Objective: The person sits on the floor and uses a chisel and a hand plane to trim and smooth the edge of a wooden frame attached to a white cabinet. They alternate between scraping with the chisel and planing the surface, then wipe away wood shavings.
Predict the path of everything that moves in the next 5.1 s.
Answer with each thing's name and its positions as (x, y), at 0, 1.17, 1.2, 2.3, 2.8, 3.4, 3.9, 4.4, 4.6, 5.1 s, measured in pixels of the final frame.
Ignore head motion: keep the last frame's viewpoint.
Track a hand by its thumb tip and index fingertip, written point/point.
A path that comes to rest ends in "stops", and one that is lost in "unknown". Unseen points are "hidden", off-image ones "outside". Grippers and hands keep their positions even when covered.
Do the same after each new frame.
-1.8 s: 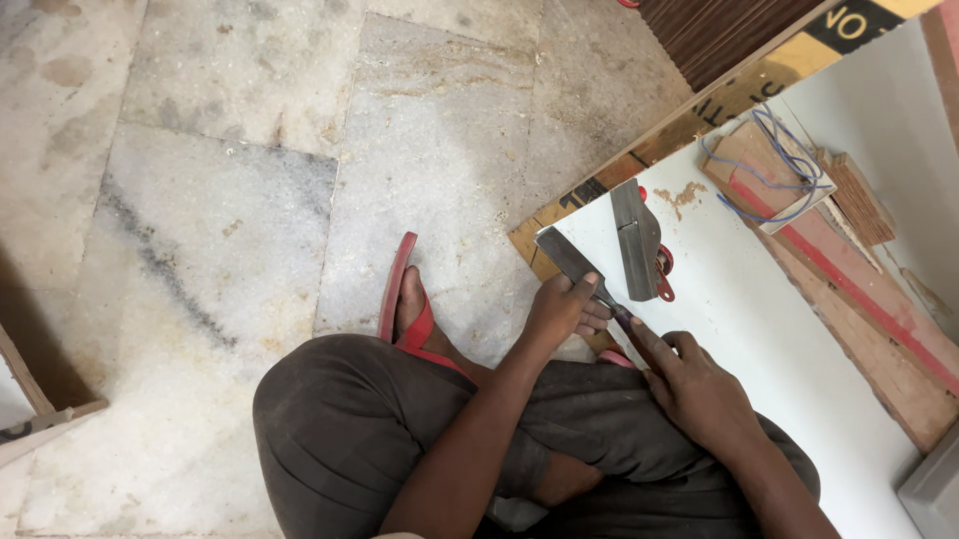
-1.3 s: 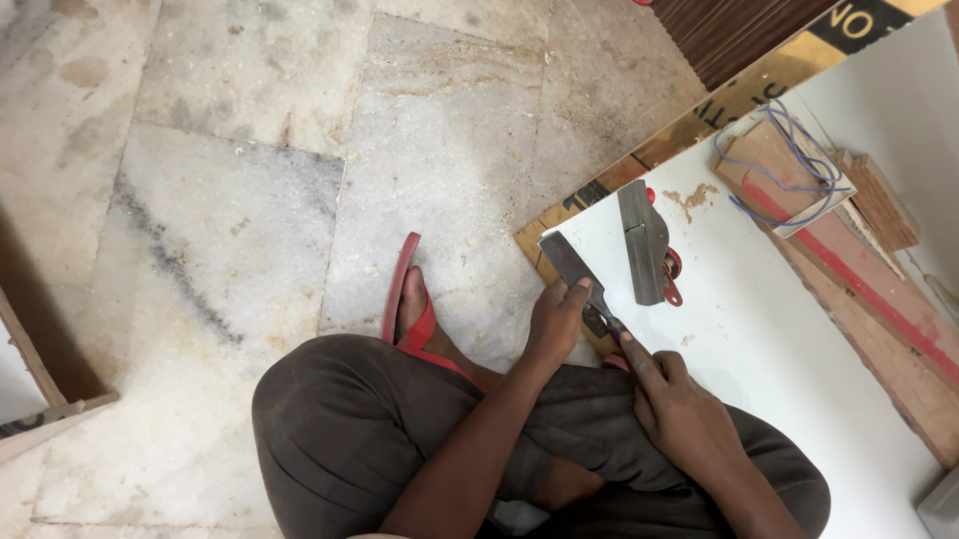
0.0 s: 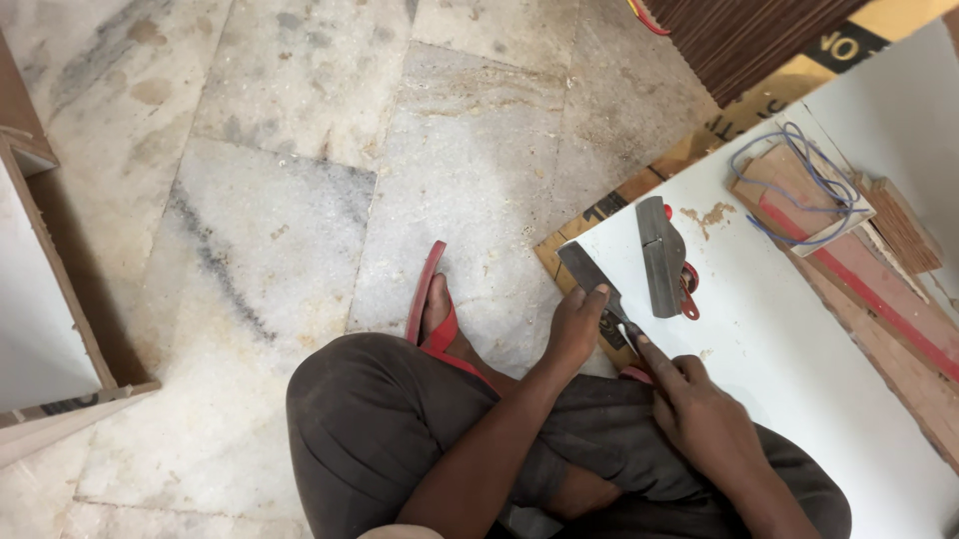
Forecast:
wooden-handled chisel: (628, 326) (890, 353) (898, 353) (788, 360) stops
left hand: (603, 287)/(609, 301) (591, 290)/(586, 298) (589, 288)/(588, 295) (788, 295)/(787, 308) outside outside outside outside outside (739, 287)/(792, 221)
right hand: (655, 396)/(641, 333) (887, 448)/(849, 411) (897, 445)/(867, 411) outside outside (739, 138)/outside (666, 310)/(718, 221) outside/(806, 535) outside/(698, 490) (663, 526)/(685, 480)

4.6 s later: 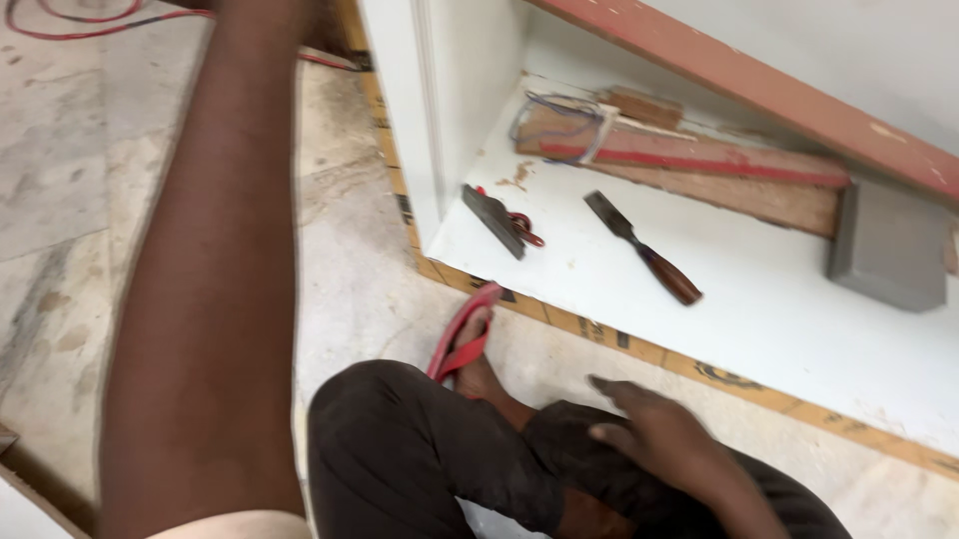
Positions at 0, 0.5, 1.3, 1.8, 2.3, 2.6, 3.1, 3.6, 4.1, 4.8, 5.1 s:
wooden-handled chisel: (641, 247) (641, 247) (641, 247) (641, 247) (641, 247) (641, 247) (641, 247) (641, 247) (645, 261) (687, 261) (687, 261)
red and black hand plane: (498, 220) (498, 220) (498, 220) (498, 220) (498, 220) (498, 220) (498, 220) (498, 220) (498, 220) (472, 222) (588, 240)
left hand: (532, 111)/(515, 66) (538, 226)/(530, 169) (493, 255)/(471, 248) (522, 314)/(528, 308) (531, 303)/(531, 303) (527, 297)/(528, 296) (514, 304)/(523, 301) (505, 267)/(484, 254) (481, 254)/(465, 248) (471, 244)/(476, 237) (485, 283)/(485, 279)
right hand: (597, 434)/(592, 376) (604, 425)/(610, 383) (571, 315)/(574, 296) (558, 331)/(558, 331) (565, 309)/(569, 313) (542, 329)/(545, 318) (542, 324)/(541, 318) (566, 314)/(566, 307) (671, 302)/(681, 281) (482, 257)/(497, 220) (588, 265)/(605, 250)

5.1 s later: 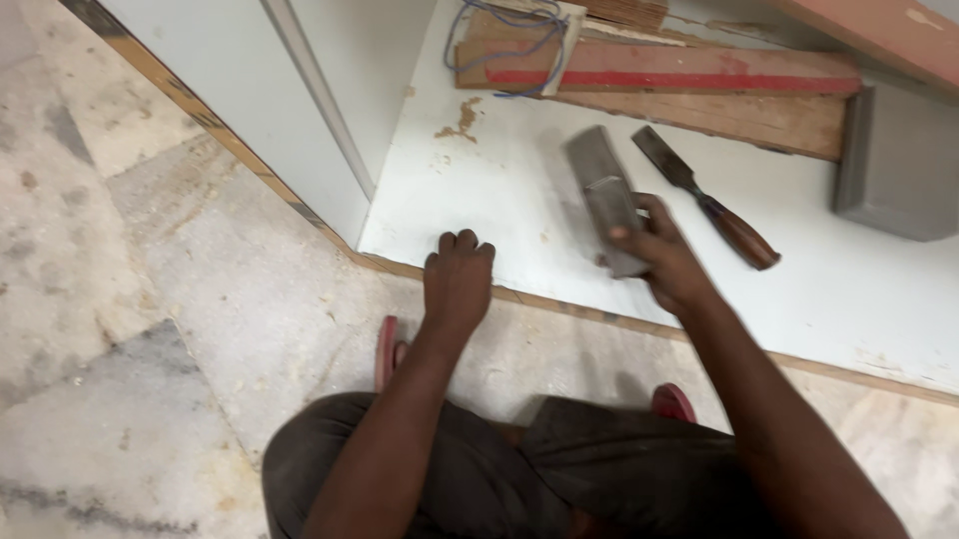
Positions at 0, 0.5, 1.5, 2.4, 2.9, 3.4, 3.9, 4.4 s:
red and black hand plane: (608, 201) (665, 304) (629, 311) (641, 315) (529, 284) (638, 312) (481, 270) (550, 288)
left hand: (482, 271)/(482, 265) (659, 330)/(652, 344) (653, 313)/(650, 317) (653, 315)/(637, 306) (542, 279)/(544, 276) (657, 313)/(639, 299) (492, 268)/(482, 266) (560, 293)/(557, 283)
right hand: (616, 236)/(624, 203) (692, 337)/(706, 304) (661, 342)/(642, 286) (669, 349)/(652, 292) (564, 313)/(548, 265) (664, 345)/(649, 289) (515, 297)/(495, 250) (577, 319)/(560, 264)

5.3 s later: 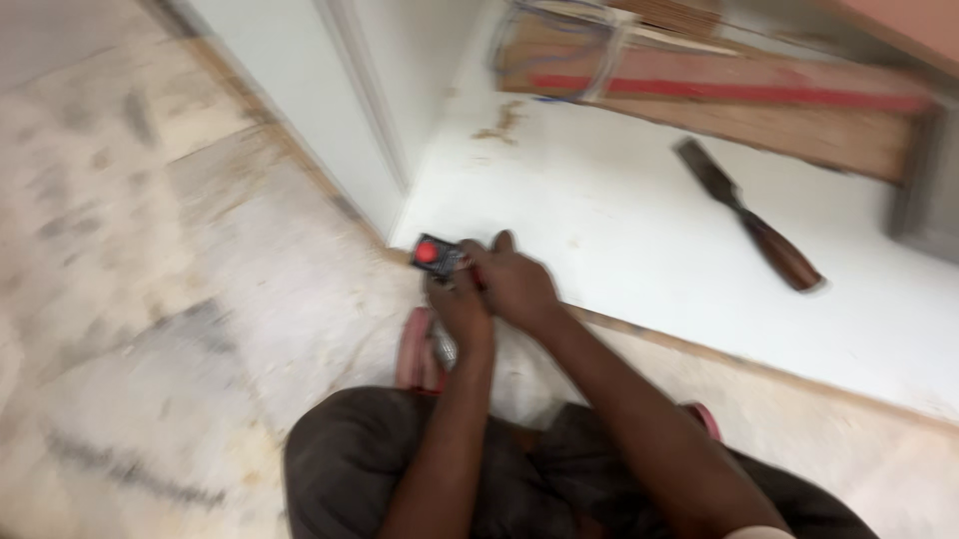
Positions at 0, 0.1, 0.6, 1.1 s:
red and black hand plane: (450, 262) (459, 263) (555, 292) (575, 281)
left hand: (457, 262)/(443, 263) (466, 273)/(436, 263) (545, 288)/(549, 281) (566, 281)/(568, 245)
right hand: (472, 286)/(467, 248) (483, 287)/(486, 249) (506, 338)/(560, 302) (544, 318)/(581, 285)

